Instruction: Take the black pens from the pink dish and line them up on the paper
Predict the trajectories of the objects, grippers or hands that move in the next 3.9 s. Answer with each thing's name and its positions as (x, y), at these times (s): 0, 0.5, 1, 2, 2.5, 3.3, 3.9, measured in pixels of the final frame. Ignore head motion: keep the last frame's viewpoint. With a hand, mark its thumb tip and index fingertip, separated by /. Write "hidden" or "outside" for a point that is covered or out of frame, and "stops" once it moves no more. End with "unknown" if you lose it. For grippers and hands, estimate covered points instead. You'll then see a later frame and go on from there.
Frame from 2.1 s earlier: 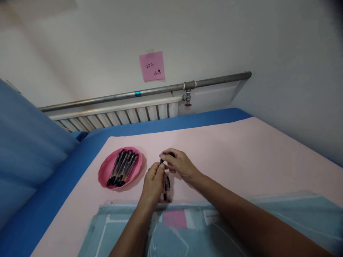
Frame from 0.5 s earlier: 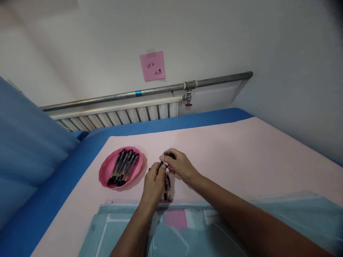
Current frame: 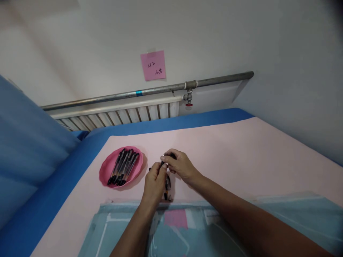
black pen (clear barrel): (160, 171) (160, 172) (160, 172) (160, 178) (161, 181) (160, 175) (167, 184)
black pen cap: (173, 156) (173, 155) (173, 155) (174, 152) (175, 150) (174, 153) (185, 142)
left hand: (166, 164)/(167, 172) (166, 165)/(166, 172) (164, 164)/(166, 170) (165, 162)/(167, 169) (162, 162)/(167, 168) (166, 163)/(169, 170) (169, 165)/(175, 173)
right hand: (162, 156)/(165, 158) (162, 156)/(164, 158) (162, 157)/(164, 158) (163, 156)/(166, 156) (166, 155)/(165, 155) (162, 153)/(166, 155) (173, 145)/(173, 146)

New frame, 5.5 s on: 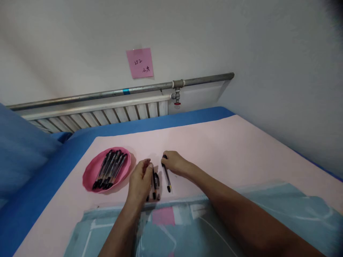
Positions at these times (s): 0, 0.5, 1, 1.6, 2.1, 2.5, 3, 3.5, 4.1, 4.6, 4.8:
black pen (clear barrel): (166, 176) (165, 177) (159, 178) (159, 178) (160, 179) (160, 183) stops
black pen cap: (165, 156) (165, 157) (163, 161) (162, 156) (160, 161) (159, 162) (170, 177) (170, 171) (162, 176) stops
thin ink refill: (168, 176) (168, 177) (164, 180) (161, 179) stops
left hand: (153, 164)/(152, 159) (148, 165)/(148, 161) (148, 165)/(148, 162) (145, 165)/(146, 162) (146, 166)/(147, 164) (147, 167)/(148, 165) (144, 166)/(146, 163) (145, 168)/(147, 165) (143, 167)/(145, 164) (99, 161)/(101, 160) (109, 163)/(110, 162)
right hand: (163, 160)/(163, 162) (163, 161)/(163, 164) (161, 167)/(162, 169) (157, 158)/(158, 161) (155, 162)/(155, 165) (154, 164)/(156, 166) (166, 180)/(167, 185) (167, 174)/(165, 171) (166, 178)/(161, 175) (168, 166)/(166, 167) (168, 167)/(167, 168)

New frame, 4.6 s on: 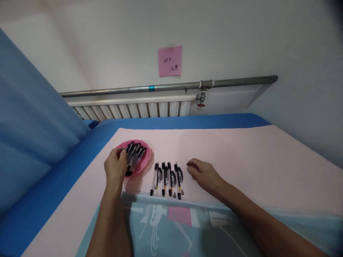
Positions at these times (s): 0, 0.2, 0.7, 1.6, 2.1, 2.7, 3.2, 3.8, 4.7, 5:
black pen (clear barrel): hidden hidden (137, 152) (185, 174) (186, 174) (182, 174) stops
black pen cap: hidden hidden (143, 140) (192, 160) (196, 157) (199, 161) (200, 159) (202, 160) stops
left hand: (125, 150)/(125, 149) (132, 153)/(132, 152) (140, 151)/(140, 151) (193, 168)/(191, 164) unknown
right hand: (189, 167)/(186, 167) (189, 167)/(186, 169) (188, 167)/(186, 170) (192, 158)/(190, 166) (196, 154)/(192, 158) (189, 159)/(191, 163) (190, 159)/(189, 160) (189, 160)/(192, 163) (190, 159)/(189, 159) (189, 159)/(192, 161)

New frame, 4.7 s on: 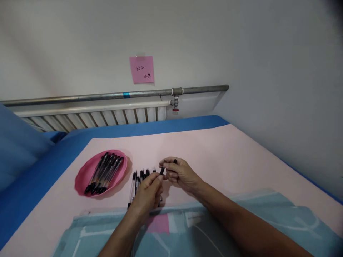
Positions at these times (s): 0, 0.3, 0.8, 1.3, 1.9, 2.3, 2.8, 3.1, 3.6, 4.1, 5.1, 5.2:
black pen (clear barrel): (158, 181) (157, 181) (157, 181) (157, 182) (157, 183) (157, 189) (160, 193) (161, 193) (169, 179) (165, 186) stops
black pen cap: (175, 161) (175, 162) (175, 163) (180, 158) (179, 158) (183, 154) (172, 165) (172, 165) (181, 156) (172, 164) (169, 172) (170, 171)
thin ink refill: hidden hidden hidden (164, 165) (165, 167) (172, 174) (162, 192) (163, 192) (173, 178) (167, 185) stops
left hand: (163, 173)/(166, 178) (163, 173)/(166, 178) (163, 173)/(165, 179) (164, 175)/(167, 180) (165, 176)/(167, 183) (163, 176)/(164, 180) (165, 178)/(165, 184) (165, 179)/(166, 184) (150, 168)/(151, 171) (148, 169)/(149, 170) (150, 172)/(151, 174) (150, 172)/(151, 174)
right hand: (163, 164)/(162, 163) (162, 164)/(166, 165) (162, 163)/(163, 165) (169, 155)/(170, 158) (168, 158)/(171, 160) (175, 155)/(178, 156) (160, 168)/(163, 168) (161, 169)/(161, 169) (170, 160)/(171, 161) (164, 167)/(164, 169) (165, 176)/(164, 177) (166, 176)/(164, 178)

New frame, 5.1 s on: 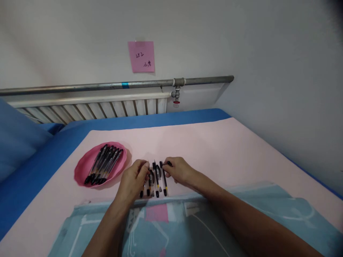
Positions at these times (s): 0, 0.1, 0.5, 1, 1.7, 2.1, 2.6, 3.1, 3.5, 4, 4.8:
black pen cap: (169, 164) (170, 164) (172, 179) (170, 171) (168, 176) stops
left hand: (149, 163)/(150, 166) (150, 164)/(151, 166) (150, 165)/(151, 167) (151, 167)/(152, 171) (150, 168)/(151, 171) (150, 169)/(151, 172) (146, 166)/(147, 169) (146, 168)/(147, 170) (146, 168)/(147, 171) (144, 167)/(144, 169) (109, 158)/(109, 159)
right hand: (165, 168)/(163, 169) (166, 168)/(164, 170) (172, 187)/(172, 189) (173, 173)/(172, 171) (170, 172)/(168, 172) (170, 171)/(169, 173) (178, 176)/(176, 181) (180, 183)/(177, 187) (177, 182)/(174, 184) (179, 188)/(176, 192) (176, 180)/(174, 182)

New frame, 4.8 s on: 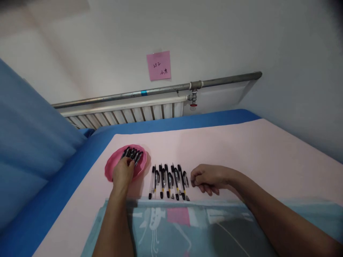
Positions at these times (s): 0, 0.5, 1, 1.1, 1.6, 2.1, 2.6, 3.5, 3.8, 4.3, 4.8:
black pen (clear barrel): hidden hidden (133, 158) (135, 154) (179, 173) (182, 175) (178, 173) stops
black pen cap: hidden hidden (136, 150) (138, 144) (183, 158) (188, 161) (198, 158) stops
left hand: (132, 159)/(131, 160) (138, 160)/(133, 159) (135, 156)/(135, 157) (138, 154)/(138, 154) (183, 166)/(185, 170) (189, 168)/(190, 168) (185, 168)/(187, 172) (184, 168)/(184, 174) stops
right hand: (197, 185)/(194, 186) (194, 183)/(193, 184) (195, 182)/(194, 184) (193, 177)/(193, 178) (186, 155)/(181, 162) (185, 157)/(184, 164) (187, 156)/(189, 159) (182, 158)/(183, 160) (182, 159)/(182, 161) (182, 160)/(184, 161) (182, 160)/(181, 161)

